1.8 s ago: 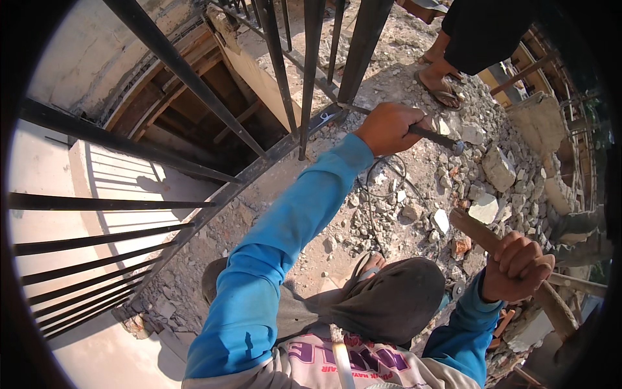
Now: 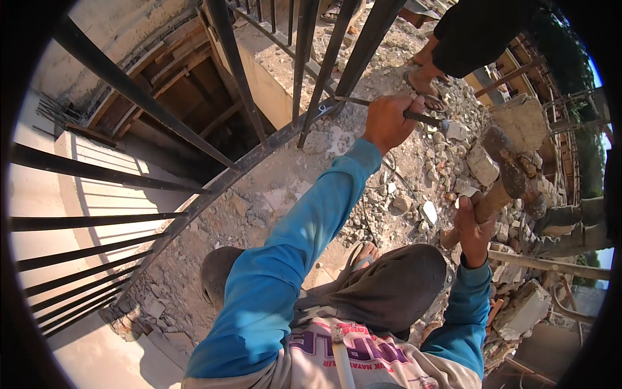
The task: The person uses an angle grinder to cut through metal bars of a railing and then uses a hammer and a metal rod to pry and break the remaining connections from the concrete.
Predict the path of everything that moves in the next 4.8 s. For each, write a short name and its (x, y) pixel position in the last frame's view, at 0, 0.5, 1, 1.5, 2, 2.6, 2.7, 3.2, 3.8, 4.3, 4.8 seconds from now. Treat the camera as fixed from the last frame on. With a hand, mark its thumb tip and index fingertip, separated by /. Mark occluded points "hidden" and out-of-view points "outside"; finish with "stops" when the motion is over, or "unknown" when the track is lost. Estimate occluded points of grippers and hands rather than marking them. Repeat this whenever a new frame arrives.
wooden-handled hammer: (494, 197) (486, 175) (549, 136) (504, 152) (525, 135) (548, 137) (497, 162) (516, 149) (473, 202) (408, 223) (382, 225)
metal chisel rod: (394, 111) (396, 113) (391, 110) (395, 110) (395, 117) (394, 118) (395, 117) (392, 121) (396, 118) (394, 132) (396, 139)
left hand: (421, 103)/(407, 115) (419, 101)/(404, 116) (418, 112)/(398, 115) (422, 126)/(409, 116) (423, 135)/(411, 126) (421, 132)/(410, 124) (420, 140)/(409, 131) (424, 133)/(407, 128) (420, 108)/(408, 121) (419, 122)/(402, 131) (419, 132)/(399, 139)
right hand: (461, 199)/(466, 216) (459, 180)/(460, 193) (524, 151)/(529, 159) (524, 164)/(534, 152) (531, 160)/(538, 155) (529, 163)/(533, 154) (505, 183)/(512, 174) (518, 171)/(526, 159) (472, 225)/(478, 225) (405, 245)/(407, 241) (376, 241)/(379, 239)

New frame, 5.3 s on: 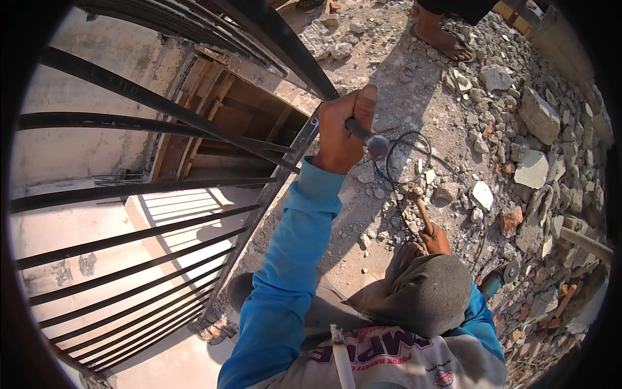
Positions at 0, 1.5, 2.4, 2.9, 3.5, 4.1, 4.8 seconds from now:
wooden-handled hammer: (425, 216) (428, 206) (480, 327) outside outside (412, 363) (423, 346)
metal chisel rod: (350, 124) (372, 119) (379, 160) (379, 154) (384, 158) (381, 154) (375, 150)
left hand: (372, 92)/(363, 119) (394, 93)/(382, 113) (413, 158)/(392, 164) (415, 157)/(396, 162) (418, 156)/(398, 163) (413, 151)/(398, 154) (409, 147)/(390, 152)
right hand: (421, 235)/(423, 228) (421, 223)/(424, 227) (451, 316)/(438, 328) outside (454, 380)/(424, 382) (433, 367)/(406, 369) (411, 332)/(400, 338)

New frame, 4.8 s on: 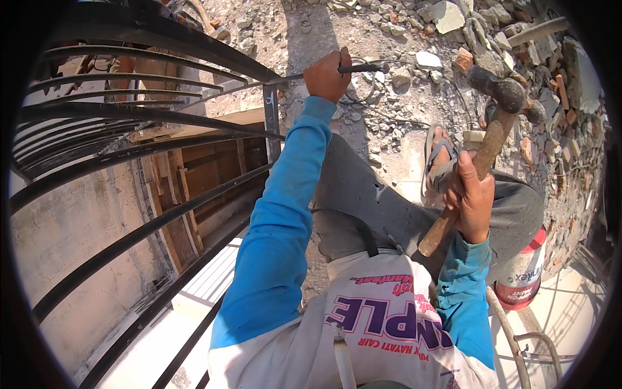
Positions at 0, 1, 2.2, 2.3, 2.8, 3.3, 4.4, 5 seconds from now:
wooden-handled hammer: (481, 160) (469, 145) (574, 215) (567, 205) (563, 203) (577, 209) (487, 156) (452, 115)
left hand: (348, 52)/(339, 67) (348, 49)/(341, 65) (343, 47)/(340, 63) (345, 47)/(342, 62) (349, 47)/(343, 61) (349, 48)/(346, 62) (348, 54)/(341, 68) (361, 73)/(346, 59)
right hand: (462, 157)/(461, 172) (449, 149)/(449, 169) (609, 198)/(594, 212) unknown

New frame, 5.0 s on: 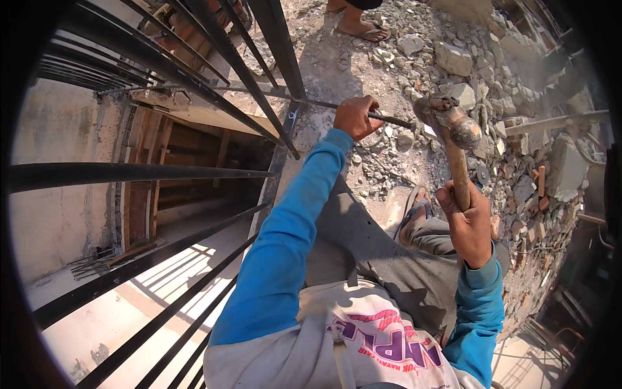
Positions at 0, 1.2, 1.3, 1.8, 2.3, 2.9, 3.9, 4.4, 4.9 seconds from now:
wooden-handled hammer: (458, 170) (440, 170) (452, 158) (463, 130) (468, 152) (412, 192) (432, 209) (442, 143) (425, 172)
metal chisel rod: (358, 112) (359, 114) (359, 115) (360, 117) (364, 118) (354, 112) (354, 111) (343, 107) (355, 114)
left hand: (383, 122)/(375, 105) (375, 105)/(380, 107) (375, 108)/(378, 112) (369, 108)/(373, 107) (372, 105)/(360, 119) (359, 96)/(364, 110) (344, 91)/(356, 89) (335, 109)/(345, 119) (338, 91)/(348, 105)
right hand: (442, 192)/(446, 194) (450, 190)/(455, 185) (449, 183)/(455, 179) (452, 152)/(461, 151) (460, 174)/(467, 174) (401, 201)/(403, 198) (425, 204)/(427, 205) (441, 176)/(450, 167) (438, 182)/(446, 170)

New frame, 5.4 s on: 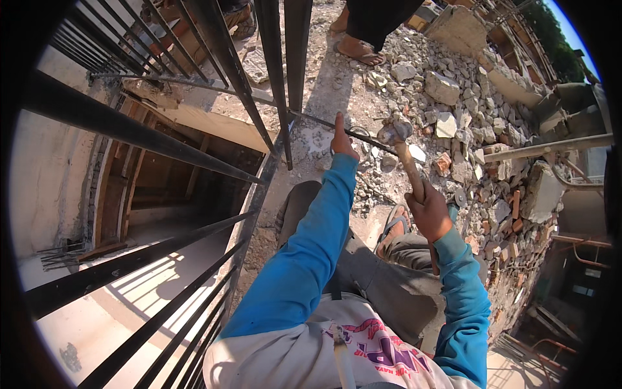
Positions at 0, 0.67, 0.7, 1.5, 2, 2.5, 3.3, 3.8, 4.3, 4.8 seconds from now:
wooden-handled hammer: (413, 175) (445, 206) (445, 205) (438, 207) (430, 208) (446, 200) (446, 170) (401, 206) stops
metal chisel rod: (348, 132) (350, 140) (351, 139) (355, 132) (349, 143) (350, 145) (350, 173) (350, 169) (360, 165) (333, 183)
left hand: (336, 114)/(341, 126) (329, 124)/(342, 129) (330, 125)/(343, 130) (330, 120)/(341, 125) (327, 125)/(337, 133) (328, 123)/(337, 129) (336, 149)/(344, 156) (335, 148)/(344, 152) (344, 141)/(355, 142) (320, 174)/(331, 166)
right hand: (414, 193)/(422, 186) (433, 220)/(437, 220) (434, 220)/(438, 219) (425, 220)/(429, 216) (418, 226)/(424, 216) (436, 210)/(435, 206) (438, 169)/(437, 171) (400, 215)/(402, 215) stops

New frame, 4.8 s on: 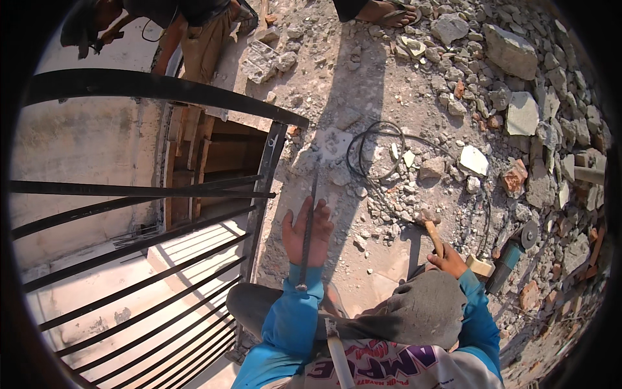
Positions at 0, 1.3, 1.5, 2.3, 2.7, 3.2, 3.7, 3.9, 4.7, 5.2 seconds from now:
wooden-handled hammer: (436, 239) (445, 232) (452, 225) (232, 215) (191, 318) (181, 237) hidden hidden (300, 367) (310, 337)
metal chisel rod: (309, 222) (300, 180) (284, 166) (245, 126) (241, 120) (241, 123) (267, 81) (266, 116) (271, 136) (270, 119)
left hand: (288, 212)/(311, 197) (311, 156)/(302, 172) (284, 144)/(286, 159) (231, 109)/(252, 117) (226, 105)/(248, 111) (228, 105)/(244, 114) (265, 63)/(272, 67) (253, 96)/(272, 103) (269, 116)/(278, 125) (272, 102)/(279, 109)
right hand: (429, 257)/(436, 252) (440, 251)/(448, 245) (448, 243)/(455, 234) (252, 252)/(275, 228) (238, 270)/(263, 257) (215, 264)/(240, 263) unknown

